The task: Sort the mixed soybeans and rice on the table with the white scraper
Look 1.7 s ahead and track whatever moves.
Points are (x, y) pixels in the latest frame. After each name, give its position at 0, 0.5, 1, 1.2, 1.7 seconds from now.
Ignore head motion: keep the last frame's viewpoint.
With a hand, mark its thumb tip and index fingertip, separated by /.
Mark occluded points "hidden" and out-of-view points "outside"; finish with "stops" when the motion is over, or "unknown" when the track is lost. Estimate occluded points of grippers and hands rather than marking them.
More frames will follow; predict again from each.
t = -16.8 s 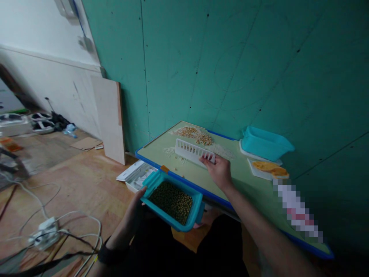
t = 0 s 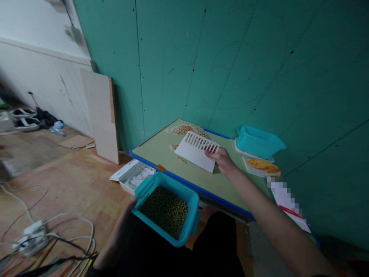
white slotted scraper: (197, 151) (192, 153) (190, 154) (188, 155) (186, 162)
small batch of soybeans: (180, 158) (177, 162) (176, 165) (175, 167) (171, 172)
left hand: (136, 197)/(140, 191) (140, 194)/(147, 190) (141, 186)/(144, 183) (141, 188)/(146, 185) (138, 188)/(141, 185)
right hand: (202, 152)/(203, 149) (197, 153)/(198, 150) (195, 155)/(196, 151) (194, 156)/(194, 152) (192, 162)/(192, 157)

